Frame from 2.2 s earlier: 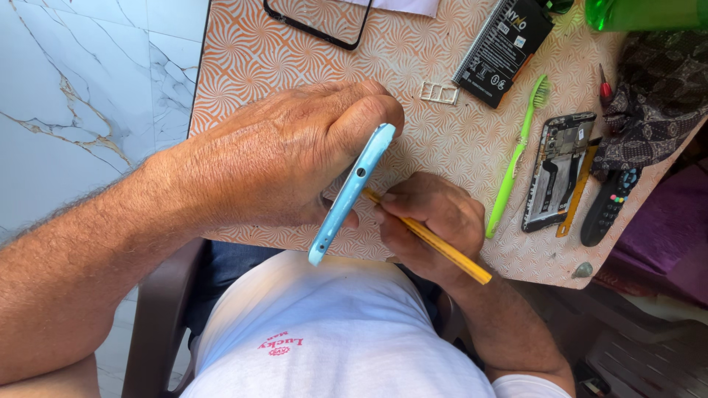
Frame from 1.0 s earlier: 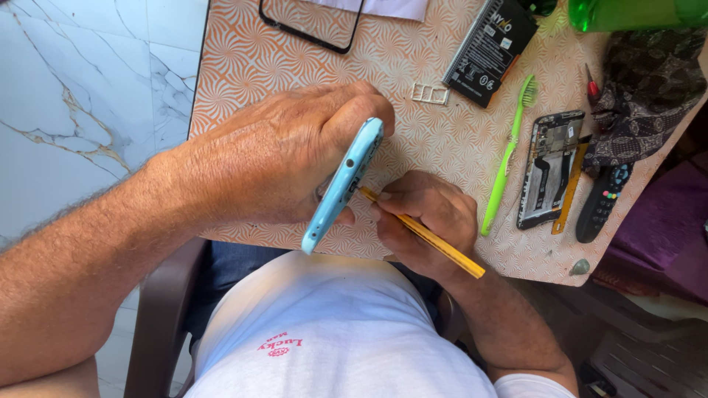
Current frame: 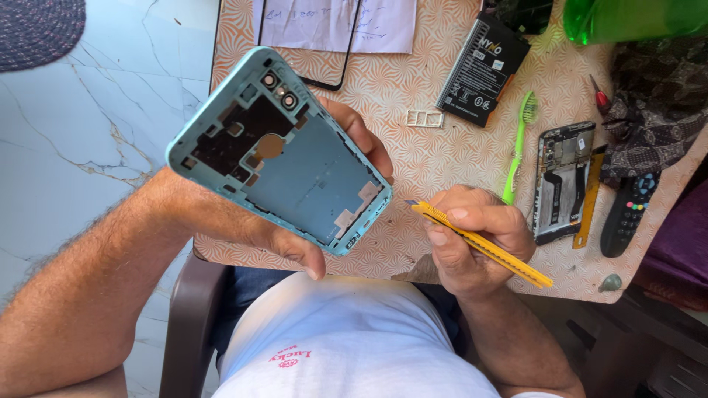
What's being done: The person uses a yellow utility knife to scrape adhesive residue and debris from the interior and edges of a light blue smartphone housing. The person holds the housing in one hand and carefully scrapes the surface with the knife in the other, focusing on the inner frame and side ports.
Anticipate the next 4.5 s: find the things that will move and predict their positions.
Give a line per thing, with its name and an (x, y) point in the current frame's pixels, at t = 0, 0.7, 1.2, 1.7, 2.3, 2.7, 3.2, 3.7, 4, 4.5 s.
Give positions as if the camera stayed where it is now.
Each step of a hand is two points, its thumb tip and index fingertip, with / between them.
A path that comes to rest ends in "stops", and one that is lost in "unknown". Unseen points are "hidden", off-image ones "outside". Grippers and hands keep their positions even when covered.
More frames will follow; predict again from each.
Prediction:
light blue smartphone housing: (285, 157) (287, 152) (304, 164) (306, 214) stops
yellow utility knife: (481, 243) (447, 251) (436, 243) (491, 354) (462, 314) (444, 314) (449, 297) (448, 299) (443, 307) (443, 309)
left hand: (310, 283)/(351, 157) (322, 276)/(364, 165) (338, 264)/(371, 159) (350, 327)/(367, 199) (351, 306)/(365, 206) (349, 307)/(366, 204) (344, 307)/(367, 206) (349, 303)/(366, 209) (346, 306)/(368, 208) (348, 304)/(372, 205)
right hand: (437, 228)/(460, 215) (413, 240)/(426, 223) (403, 224)/(425, 214) (446, 330)/(466, 314) (416, 298)/(426, 282) (398, 298)/(409, 285) (408, 281)/(418, 268) (406, 283)/(416, 270) (401, 290)/(412, 279) (402, 294)/(413, 284)

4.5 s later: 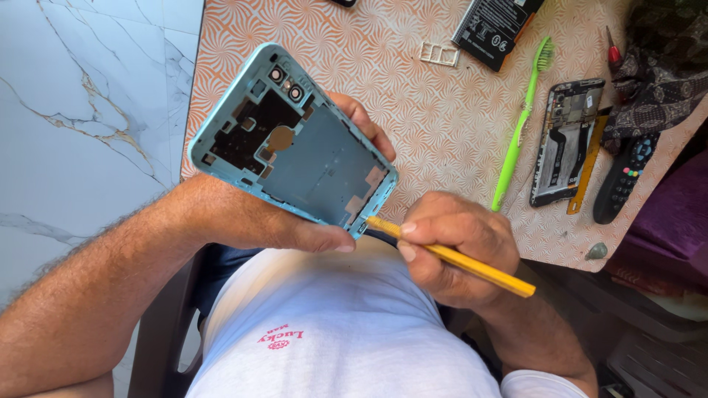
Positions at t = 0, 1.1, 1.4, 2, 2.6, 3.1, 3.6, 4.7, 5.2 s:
light blue smartphone housing: (294, 145) (295, 151) (298, 150) (317, 154) (324, 154) stops
yellow utility knife: (448, 254) (459, 248) (463, 251) (480, 273) (473, 280) (487, 265) (479, 269) (481, 272) (491, 259)
left hand: (345, 250)/(373, 140) (350, 252)/(368, 146) (352, 254)/(368, 144) (369, 268)/(390, 159) (370, 268)/(396, 155) (370, 265)/(394, 154) (373, 261)/(396, 150) (373, 262)/(396, 158) (374, 267)/(398, 168)
right hand: (404, 241)/(416, 228) (415, 229)/(424, 216) (421, 243)/(428, 222) (434, 271)/(442, 244) (429, 264)/(439, 253) (443, 257)/(454, 233) (434, 262)/(442, 240) (437, 259)/(446, 242) (445, 246)/(457, 226)

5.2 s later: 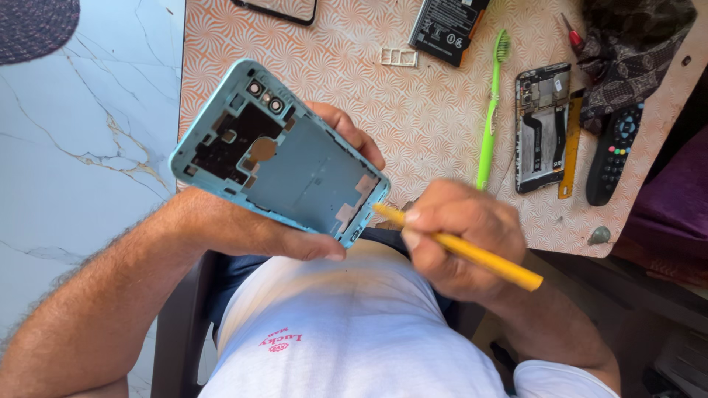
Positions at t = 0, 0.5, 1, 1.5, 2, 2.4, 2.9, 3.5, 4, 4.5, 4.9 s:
light blue smartphone housing: (280, 156) (274, 156) (280, 155) (278, 151) (280, 148) (281, 149) (283, 147) (288, 155) (294, 159) (307, 180) (309, 183)
yellow utility knife: (455, 244) (460, 240) (454, 242) (460, 230) (456, 226) (455, 226) (449, 245) (475, 226) (462, 237) (452, 233) (431, 226)
left hand: (340, 260)/(352, 163) (335, 259)/(350, 150) (336, 261)/(351, 155) (335, 256)/(353, 147) (336, 254)/(354, 147) (335, 254)/(351, 151) (336, 250)/(353, 145) (325, 264)/(353, 142) (324, 267)/(358, 148) (335, 286)/(368, 171) (338, 288)/(371, 175)
right hand: (410, 236)/(418, 215) (417, 222)/(427, 209) (414, 227)/(420, 215) (414, 225)/(419, 212) (414, 208)/(422, 198) (411, 211)/(420, 198) (408, 233)/(415, 216) (432, 203)/(447, 191) (416, 216)/(432, 202) (405, 208)/(424, 194) (392, 201)/(404, 191)

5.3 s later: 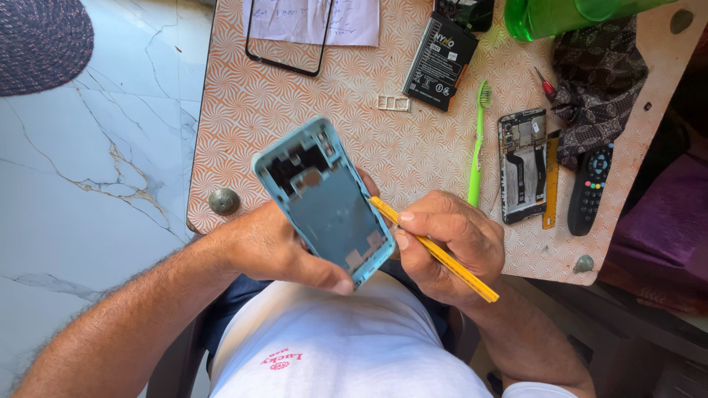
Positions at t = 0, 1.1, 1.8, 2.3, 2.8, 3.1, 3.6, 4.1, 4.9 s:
light blue smartphone housing: (324, 202) (317, 178) (303, 171) (300, 171) (299, 173) (304, 174) (304, 172) stops
yellow utility knife: (433, 248) (405, 226) (392, 229) (386, 221) (390, 229) (388, 223) (398, 236) (406, 247) (401, 240)
left hand: (343, 290)/(374, 196) (321, 182)/(348, 145) (289, 165)/(329, 121) (277, 156)/(284, 85) (281, 156)/(284, 90) (289, 162)/(287, 90) (288, 161)/(284, 88) (284, 157)/(279, 87) (284, 156)/(279, 88)
right hand: (401, 225)/(409, 214) (381, 204)/(392, 196) (370, 207)/(380, 200) (367, 201)/(375, 192) (369, 205)/(379, 198) (369, 203)/(378, 196) (380, 214)/(386, 204) (385, 224)/(392, 215) (382, 218)/(390, 210)

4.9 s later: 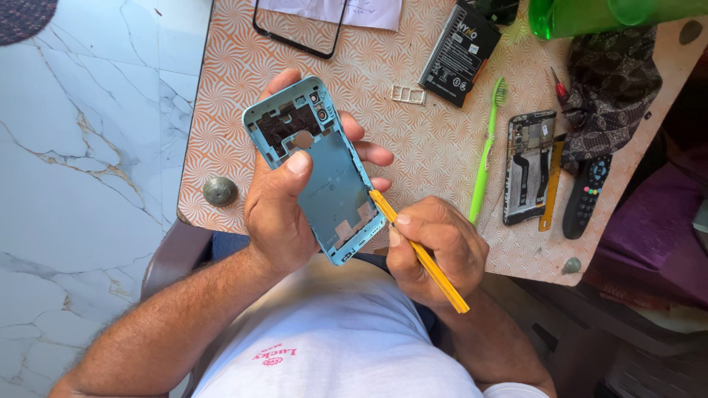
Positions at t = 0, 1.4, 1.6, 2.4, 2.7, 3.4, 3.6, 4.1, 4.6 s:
light blue smartphone housing: (315, 169) (395, 218) (380, 213) (357, 193) (357, 194) (372, 182) (367, 191) (368, 204) (367, 205)
yellow utility knife: (418, 250) (518, 167) (485, 151) (428, 231) (414, 215) (412, 218) (426, 216) (417, 224) (410, 222)
left hand: (300, 159)/(289, 72) (277, 213)/(355, 163) (357, 250)/(348, 176) (351, 240)/(336, 169) (353, 240)/(340, 172) (359, 259)/(344, 187) (357, 253)/(348, 188) (345, 254)/(347, 189) (344, 252)/(346, 190)
right hand: (397, 224)/(410, 218) (460, 192)/(488, 148) (432, 175)/(446, 133) (407, 212)/(417, 201) (393, 202)/(412, 195) (402, 213)/(416, 203) (419, 211)/(428, 202) (404, 215)/(419, 210) (396, 217)/(411, 215)

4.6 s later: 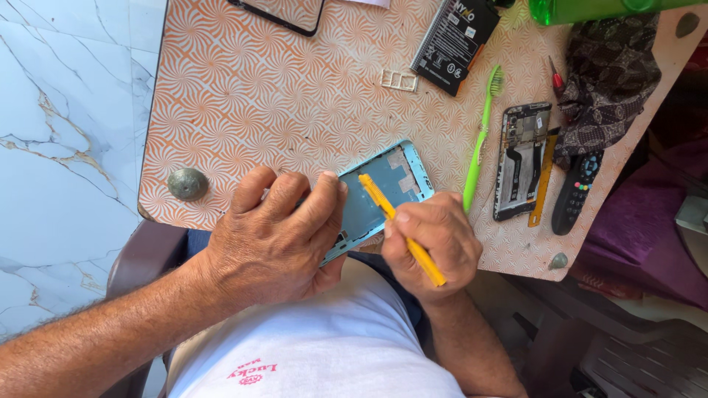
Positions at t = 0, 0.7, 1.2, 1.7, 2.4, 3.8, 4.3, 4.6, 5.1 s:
yellow utility knife: (403, 228) (395, 234) (393, 238) (398, 233) (418, 223) (423, 217) (432, 211) stops
left hand: (329, 256)/(333, 190) (333, 257)/(335, 190) (331, 256)/(327, 201) (332, 257)/(329, 197) (335, 255)/(336, 188) (332, 255)/(350, 193) stops
right hand: (387, 221)/(403, 221) (381, 225)/(396, 225) (377, 235)/(394, 230) (382, 226)/(398, 226) (403, 215)/(420, 213) (409, 211)/(427, 210) (419, 200)/(437, 201) stops

